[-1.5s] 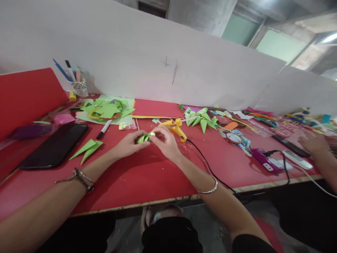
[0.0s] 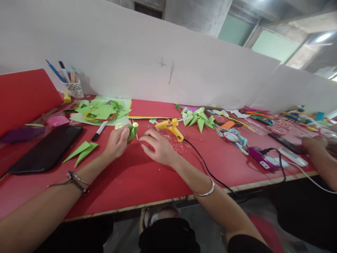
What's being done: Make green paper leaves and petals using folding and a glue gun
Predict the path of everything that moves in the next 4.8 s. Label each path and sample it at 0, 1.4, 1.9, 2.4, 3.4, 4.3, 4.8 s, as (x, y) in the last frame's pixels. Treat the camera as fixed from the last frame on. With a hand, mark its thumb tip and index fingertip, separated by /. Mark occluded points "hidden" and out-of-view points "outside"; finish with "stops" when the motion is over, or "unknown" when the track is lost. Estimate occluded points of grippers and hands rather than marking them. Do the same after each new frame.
green folded paper flower with pale yellow tip: (132, 131) (138, 136) (140, 136) (140, 140) (144, 140) (142, 144) (141, 145)
left hand: (128, 128)/(128, 140) (135, 134)/(133, 142) (136, 134)/(139, 134) (138, 137)/(140, 130) (143, 147)/(146, 140) (141, 148)/(144, 147) (143, 146)/(143, 146)
right hand: (144, 146)/(137, 140) (147, 146)/(147, 151) (148, 139)/(146, 130) (145, 139)/(142, 133) (142, 145)/(141, 137) (139, 150)/(136, 138) (141, 146)/(137, 142)

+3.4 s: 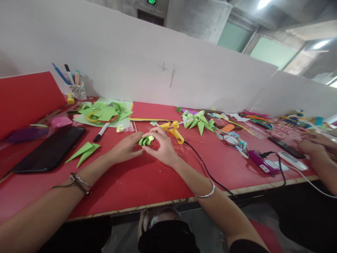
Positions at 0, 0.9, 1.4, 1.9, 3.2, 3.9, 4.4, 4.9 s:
left hand: (144, 148)/(147, 141) (143, 149)/(146, 149) stops

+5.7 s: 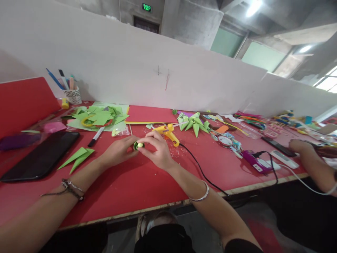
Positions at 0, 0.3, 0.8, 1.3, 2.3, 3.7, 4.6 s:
green folded paper flower with pale yellow tip: (138, 145) (138, 146) (138, 145) (137, 147) (138, 140) (133, 141) (131, 142)
left hand: (137, 150)/(139, 146) (138, 150)/(139, 146) (136, 151)/(138, 148) (139, 154)/(141, 151) (140, 159)/(137, 163) (135, 148)/(136, 149) (133, 147)/(134, 147)
right hand: (139, 148)/(138, 144) (136, 151)/(136, 142) (135, 153)/(134, 140) (134, 155)/(136, 146) (135, 156)/(135, 153) (132, 161)/(135, 165) (132, 159)/(129, 168)

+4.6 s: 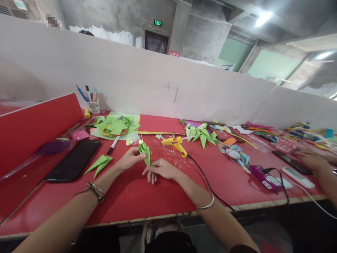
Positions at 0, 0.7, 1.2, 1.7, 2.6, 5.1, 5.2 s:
green folded paper flower with pale yellow tip: (145, 153) (146, 152) (150, 168) (206, 158) (201, 134) (198, 135) (198, 135)
left hand: (147, 157)/(147, 157) (150, 162)/(153, 151) (151, 163)/(155, 154) (149, 161)/(152, 157) (150, 159)/(152, 159) stops
right hand: (146, 168)/(142, 176) (150, 161)/(150, 167) (152, 161)/(145, 156) (178, 153)/(170, 152) (197, 143)/(198, 147) (191, 154)/(192, 146) (183, 154)/(186, 145)

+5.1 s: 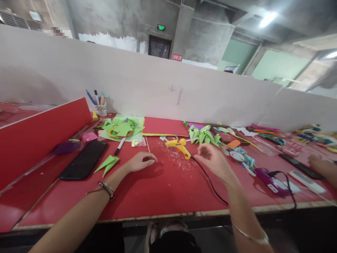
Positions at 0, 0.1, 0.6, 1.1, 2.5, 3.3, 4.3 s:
yellow hot glue gun: (180, 145) (180, 145) (195, 149) (205, 150) stops
left hand: (155, 161)/(156, 163) (154, 161)/(155, 162) (151, 159)/(152, 162) (151, 159)/(152, 162) (149, 157)/(150, 151) stops
right hand: (195, 155)/(196, 148) (187, 155)/(190, 147) (199, 156)/(198, 152) (210, 161)/(213, 160) (156, 130)/(157, 131) (153, 135)/(157, 131) (156, 134)/(157, 131)

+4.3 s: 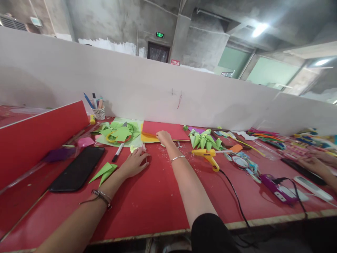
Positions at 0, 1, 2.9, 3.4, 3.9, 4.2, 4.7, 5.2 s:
left hand: (148, 163)/(150, 157) (148, 163)/(150, 157) (148, 162)/(150, 157) (149, 159)/(149, 155) (148, 159)/(149, 155) (149, 156)/(149, 152) (142, 133)/(145, 134) (145, 138)/(147, 135)
right hand: (156, 139)/(157, 136) (149, 141)/(153, 136) (156, 131)/(158, 130) (158, 131)/(159, 130) (154, 135)/(156, 133) unknown

